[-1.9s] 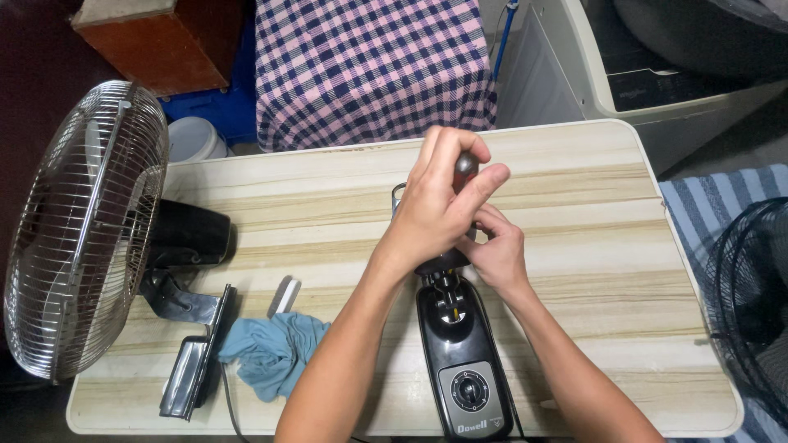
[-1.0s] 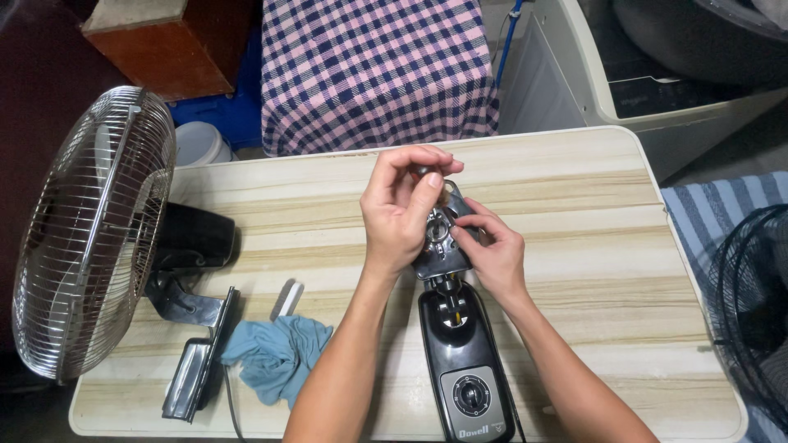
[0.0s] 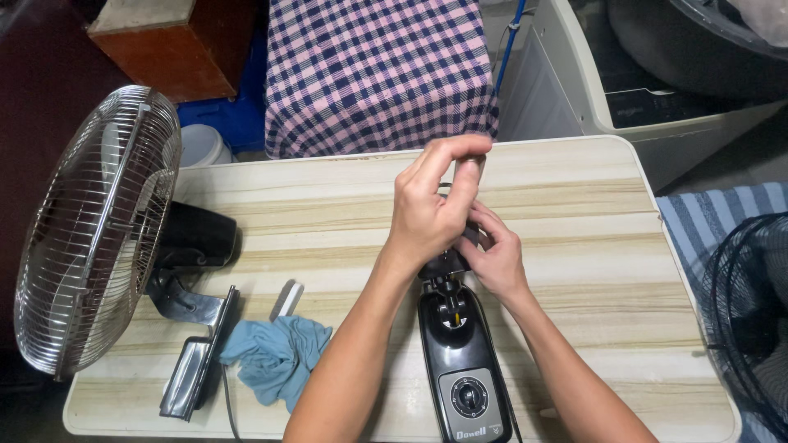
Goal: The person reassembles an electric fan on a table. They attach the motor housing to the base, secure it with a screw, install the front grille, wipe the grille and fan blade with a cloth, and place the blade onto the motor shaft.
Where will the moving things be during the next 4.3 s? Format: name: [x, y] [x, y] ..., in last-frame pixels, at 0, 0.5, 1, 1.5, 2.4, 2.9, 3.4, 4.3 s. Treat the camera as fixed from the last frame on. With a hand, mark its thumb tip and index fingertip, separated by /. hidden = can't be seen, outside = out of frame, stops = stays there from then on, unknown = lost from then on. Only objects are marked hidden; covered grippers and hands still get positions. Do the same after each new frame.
left hand: [475, 160]/[483, 142] [499, 190]/[487, 158] [492, 180]/[486, 154] [494, 176]/[486, 141] [493, 175]/[490, 147] [494, 169]/[495, 154] [489, 172]/[487, 156] [516, 173]/[498, 169]
right hand: [459, 238]/[459, 211] [456, 239]/[458, 209] [462, 221]/[458, 208] [457, 224]/[456, 199] [461, 227]/[457, 211] [465, 230]/[459, 215] [452, 229]/[457, 201] [440, 253]/[449, 224]

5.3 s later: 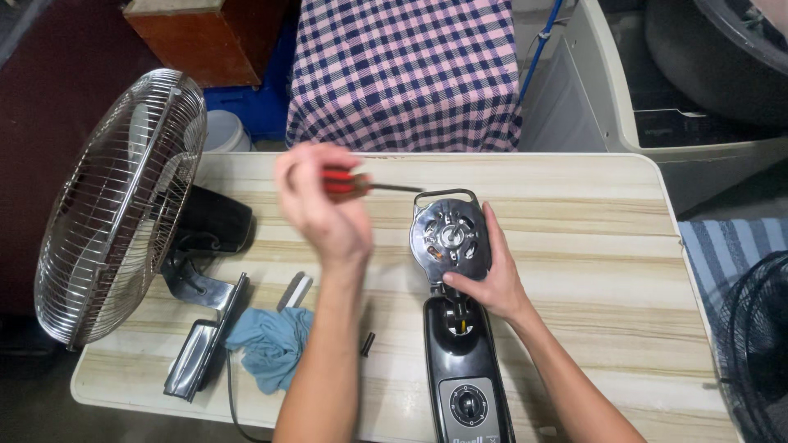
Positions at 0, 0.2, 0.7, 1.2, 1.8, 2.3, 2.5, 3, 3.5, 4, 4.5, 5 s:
red-handled screwdriver: [363, 186] [309, 242] [346, 276] [342, 287] [336, 278] stops
black fan body with motor: [459, 315] [459, 315] [448, 315] [459, 316] [438, 313] [465, 324] [466, 342] [462, 352] [459, 350] [427, 339] [426, 309] [434, 301]
small black pin knob: [367, 345] [367, 345] [367, 345] [367, 345] [372, 313] [357, 264] [348, 268] [344, 277] [340, 281] [366, 250] hidden hidden
left hand: [306, 160]/[315, 155] [254, 226]/[272, 228] [337, 292]/[326, 287] [359, 311]/[351, 301] [377, 321]/[375, 304] [349, 259]/[352, 247] [351, 250]/[348, 237] [360, 288]/[349, 278] [352, 287]/[348, 274] [381, 347]/[374, 236] [394, 214]/[413, 211] [432, 351]/[421, 285]
right hand: [446, 276]/[487, 202] [447, 277]/[494, 205] [446, 274]/[490, 211] [483, 297]/[507, 268] [408, 279]/[476, 258] [484, 294]/[492, 270] [522, 337]/[508, 284] [531, 363]/[517, 280] [526, 353]/[510, 285] [518, 324]/[505, 282] [402, 279]/[435, 258] [428, 260]/[476, 252]

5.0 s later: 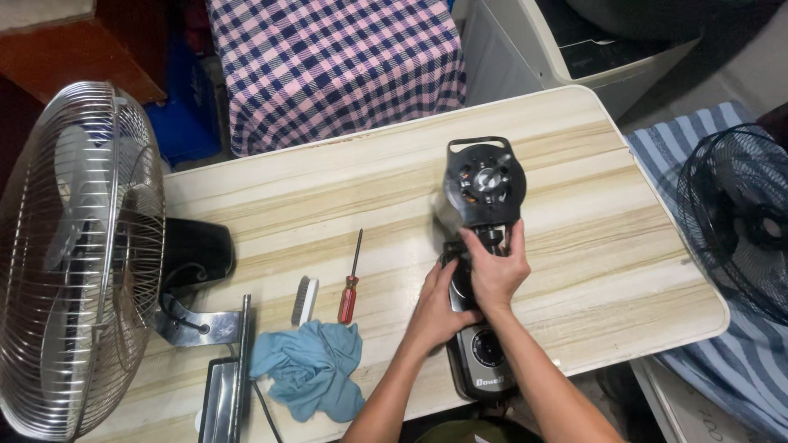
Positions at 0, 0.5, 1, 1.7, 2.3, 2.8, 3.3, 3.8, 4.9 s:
black fan body with motor: [480, 265] [469, 264] stops
black wire rear grille: [745, 224] [745, 224] [745, 224] outside outside [699, 105] [568, 43] [536, 161] [481, 182]
black star-shaped lock nut: hidden hidden hidden [734, 232] [718, 232] [722, 210] [576, 255] stops
black power cord: [517, 320] [501, 282] [515, 270] [533, 308] stops
left hand: [481, 315]/[448, 257] [487, 273]/[464, 249] [479, 271]/[454, 242] [636, 275]/[622, 270] [696, 244]/[687, 249] [605, 198]/[591, 183] [474, 194]/[470, 172] [361, 222]/[385, 213] [294, 195]/[324, 169]
right hand: [463, 228]/[505, 208] [499, 276]/[495, 265] [509, 271]/[515, 265] [738, 275]/[743, 265] [745, 254]/[755, 232] [724, 234]/[742, 219] [580, 267]/[587, 254] outside/[700, 120] [698, 187]/[635, 155]

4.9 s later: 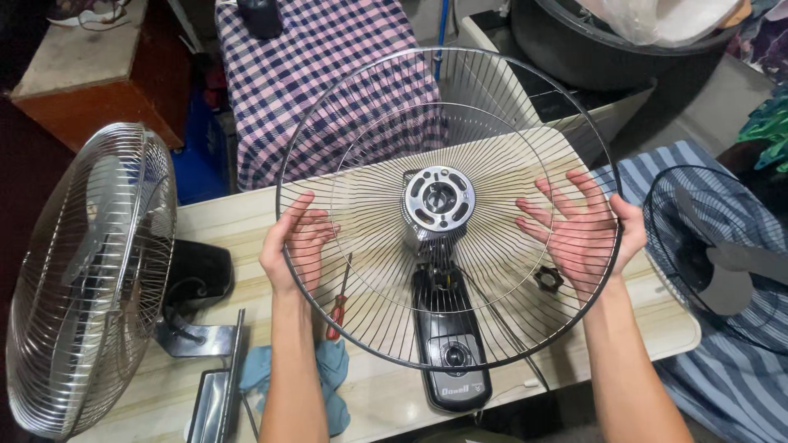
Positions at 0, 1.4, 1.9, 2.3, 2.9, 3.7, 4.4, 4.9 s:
black wire rear grille: [443, 203] [433, 211] [432, 210] [428, 208] [416, 203] [433, 209] stops
black star-shaped lock nut: [548, 279] [548, 279] [548, 279] [548, 279] [584, 209] [432, 197] [436, 201] [436, 183]
left hand: [281, 216]/[309, 196] [303, 222]/[319, 211] [299, 222]/[315, 214] [299, 244]/[326, 234] [381, 282]/[384, 273] [294, 232]/[292, 221] [313, 237]/[307, 218] [364, 203]/[356, 188]
right hand: [616, 197]/[567, 175] [566, 204]/[534, 184] [581, 199]/[531, 190] [559, 235]/[552, 221] [588, 226]/[608, 203] [428, 217]/[426, 178] [433, 219]/[427, 179] [437, 198]/[440, 152]

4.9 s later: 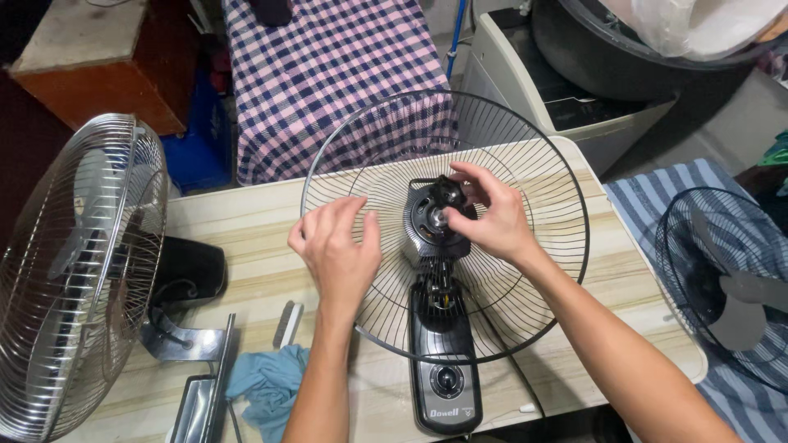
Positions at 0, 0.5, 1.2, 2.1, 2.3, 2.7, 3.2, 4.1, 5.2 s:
black star-shaped lock nut: [447, 193] [455, 188] [443, 211] stops
left hand: [372, 214]/[364, 198] [453, 200]/[448, 167] [433, 226]/[433, 192] [431, 222]/[435, 190] [430, 222]/[432, 192] [425, 219]/[430, 189] [416, 216]/[426, 187] [423, 230]/[420, 197] [426, 243]/[421, 213]
right hand: [449, 213]/[455, 164] [466, 192]/[457, 171] [447, 234]/[445, 193] [443, 235]/[447, 192] [447, 230]/[443, 190] [443, 233]/[450, 193] [447, 238]/[458, 185] [438, 231]/[454, 203] [435, 232]/[453, 200]

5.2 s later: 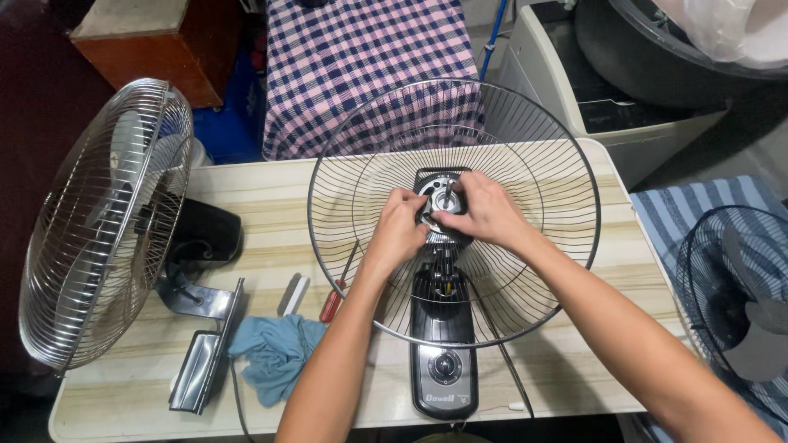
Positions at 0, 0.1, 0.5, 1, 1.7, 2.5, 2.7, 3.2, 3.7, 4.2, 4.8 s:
blue cloth: [272, 352] [272, 352] [272, 352] [272, 352] [272, 352] [468, 295] [476, 273] [437, 232] [556, 219] [567, 185] [512, 143]
left hand: [426, 225]/[424, 196] [426, 225]/[424, 196] [423, 225]/[425, 197] [425, 225]/[419, 197] [310, 291]/[303, 279] [459, 273]/[444, 228] [491, 301]/[465, 240] [436, 270]/[451, 248] [543, 251]/[566, 225] [552, 215]/[568, 205] [504, 173]/[516, 175]
right hand: [436, 214]/[458, 186] [437, 198]/[468, 185] [439, 220]/[454, 188] [432, 212]/[465, 179] [441, 224]/[464, 218] [563, 236]/[634, 214] [579, 253]/[572, 238] [589, 247]/[571, 233] [592, 249]/[567, 231] [588, 250]/[568, 237] [593, 175]/[578, 172]

